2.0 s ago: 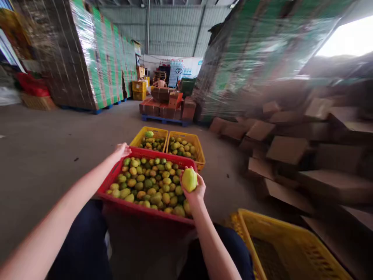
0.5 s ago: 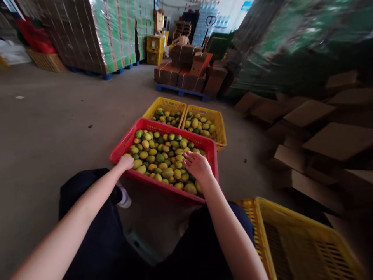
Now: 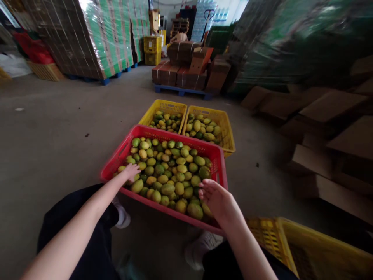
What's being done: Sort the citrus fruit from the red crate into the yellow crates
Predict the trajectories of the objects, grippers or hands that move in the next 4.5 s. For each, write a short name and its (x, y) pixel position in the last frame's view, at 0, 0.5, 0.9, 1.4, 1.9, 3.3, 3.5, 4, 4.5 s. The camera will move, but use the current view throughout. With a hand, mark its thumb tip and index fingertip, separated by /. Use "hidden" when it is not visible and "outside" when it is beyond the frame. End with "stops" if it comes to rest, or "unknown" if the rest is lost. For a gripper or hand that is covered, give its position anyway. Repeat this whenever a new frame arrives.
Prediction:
large yellow citrus fruit: (142, 175) (153, 171) (164, 168) (214, 185) (211, 181) (204, 172) (203, 173) (201, 172) (200, 168)
pale yellow-green citrus fruit: hidden hidden hidden hidden (173, 177) (177, 169) (177, 169) (176, 167) (172, 159)
left hand: (132, 180)/(139, 172) (140, 182)/(144, 175) (162, 180)/(170, 156) (169, 191)/(161, 178) (177, 173)/(170, 177) (191, 186)/(182, 159) (191, 187)/(182, 159) (189, 179)/(184, 159) (171, 148)/(180, 149)
right hand: (207, 180)/(206, 179) (203, 179)/(203, 178) (194, 172)/(191, 173) (224, 176)/(214, 174) (218, 174)/(211, 174) (190, 176)/(205, 157) (190, 177)/(205, 158) (189, 178)/(202, 157) (208, 157)/(199, 158)

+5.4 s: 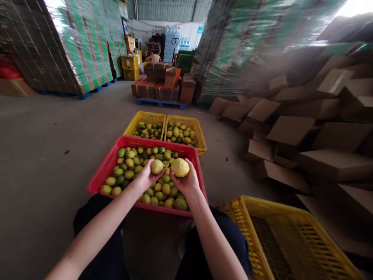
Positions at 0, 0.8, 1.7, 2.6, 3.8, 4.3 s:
large yellow citrus fruit: (180, 167) (179, 165) (173, 167) (176, 173) (178, 163) (179, 155)
pale yellow-green citrus fruit: (157, 166) (161, 163) (153, 161) (148, 167) (156, 158) (150, 151)
left hand: (154, 159)/(159, 161) (168, 171)/(165, 154) (151, 155)/(157, 151) (151, 153)/(152, 160) (150, 151)/(157, 151) (160, 155)/(147, 145)
right hand: (184, 159)/(179, 161) (174, 168)/(182, 155) (178, 158)/(174, 158) (182, 158)/(171, 162) (183, 158)/(175, 156) (171, 158)/(184, 149)

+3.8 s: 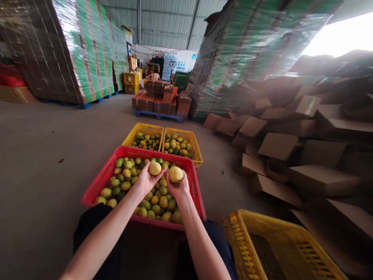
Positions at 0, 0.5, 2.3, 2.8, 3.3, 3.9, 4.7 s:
large yellow citrus fruit: (176, 174) (177, 165) (195, 179) (166, 206) (179, 172) hidden hidden
pale yellow-green citrus fruit: (154, 168) (150, 161) (141, 201) hidden hidden hidden hidden
left hand: (149, 161)/(156, 161) (159, 165)/(148, 155) (152, 202)/(151, 199) (128, 196)/(129, 194) (127, 200)/(126, 203) (130, 204)/(131, 201) (135, 189)/(136, 184)
right hand: (181, 169)/(173, 167) (170, 168)/(182, 159) (202, 172)/(196, 169) (163, 190)/(159, 196) (194, 162)/(195, 164) (187, 184)/(186, 180) (184, 186)/(184, 184)

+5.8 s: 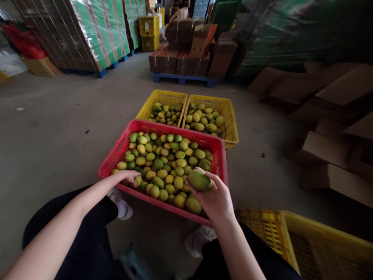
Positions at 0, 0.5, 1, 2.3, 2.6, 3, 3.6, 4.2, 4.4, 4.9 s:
large green citrus fruit: (199, 180) (196, 187) (186, 173) (182, 173) (177, 178) (179, 178) (183, 165) (169, 162) (163, 161) (149, 159)
wrinkled yellow citrus fruit: (137, 181) (123, 149) (160, 164) (159, 170) (157, 173) (161, 166) (159, 156) (167, 162) (163, 161) (182, 168)
left hand: (139, 184)/(141, 178) (113, 136)/(135, 140) (154, 145)/(164, 158) (152, 156)/(170, 163) (147, 158)/(168, 165) (155, 149)/(166, 158) (157, 146)/(164, 145) (161, 149)/(172, 142) (157, 146)/(167, 142) (144, 141)/(148, 149)
right hand: (205, 173)/(201, 169) (198, 177)/(194, 173) (204, 161)/(188, 167) (172, 168)/(173, 165) (178, 169)/(170, 165) (192, 166)/(178, 166) (190, 152)/(185, 152) (162, 163)/(171, 149) (153, 172)/(167, 150) (178, 177)/(184, 159)

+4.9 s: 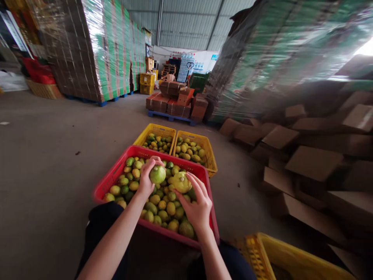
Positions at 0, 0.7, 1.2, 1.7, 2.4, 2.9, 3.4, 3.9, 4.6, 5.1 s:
large green citrus fruit: (157, 174) (163, 179) (164, 175) (161, 178) (161, 177) (143, 242) hidden hidden hidden hidden
wrinkled yellow citrus fruit: (181, 182) (179, 183) (182, 185) (183, 183) (188, 184) (218, 199) (192, 211) (186, 209) hidden hidden
smooth yellow citrus fruit with a dark spot: hidden hidden hidden hidden hidden hidden hidden hidden (197, 226) (210, 198)
left hand: (154, 161)/(157, 166) (162, 165)/(164, 167) (161, 166)/(165, 165) (156, 164)/(159, 165) (159, 167)/(166, 166) (158, 233)/(157, 232) unknown
right hand: (178, 189)/(184, 174) (175, 186)/(183, 173) (187, 175)/(182, 176) (199, 177)/(186, 169) (202, 178)/(194, 170) (229, 193)/(224, 184) (196, 203)/(190, 199) (188, 198)/(183, 199) (193, 227)/(196, 220) (208, 204)/(212, 194)

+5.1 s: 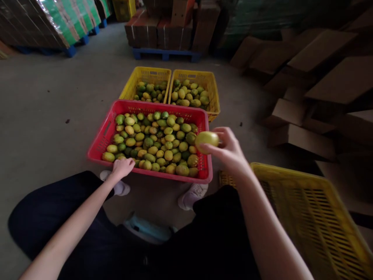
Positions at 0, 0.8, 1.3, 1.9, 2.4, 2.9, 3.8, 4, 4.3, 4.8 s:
smooth yellow citrus fruit with a dark spot: (207, 141) (229, 145) (224, 144) (220, 143) (216, 135) (181, 137) (179, 126) (176, 125) (161, 124) (134, 122)
bumpy yellow-green citrus fruit: (182, 170) (182, 170) (182, 170) (184, 171) (176, 138) (143, 134) (140, 123) (141, 130) (146, 135) (155, 130)
left hand: (133, 161)/(132, 164) (148, 157)/(149, 155) (147, 153)/(147, 156) (180, 173)/(188, 166) (176, 144)/(176, 135) (150, 136)/(151, 123) (130, 110)/(149, 114) (134, 116)/(144, 116) (142, 121)/(150, 118) (119, 107)/(135, 111)
right hand: (203, 147)/(209, 136) (240, 132)/(230, 133) (235, 133)/(229, 134) (232, 133)/(226, 134) (227, 127)/(213, 128) (173, 136)/(179, 125) (183, 122)/(182, 117) (181, 119)/(181, 111) (142, 138)/(151, 119) (149, 139)/(161, 115)

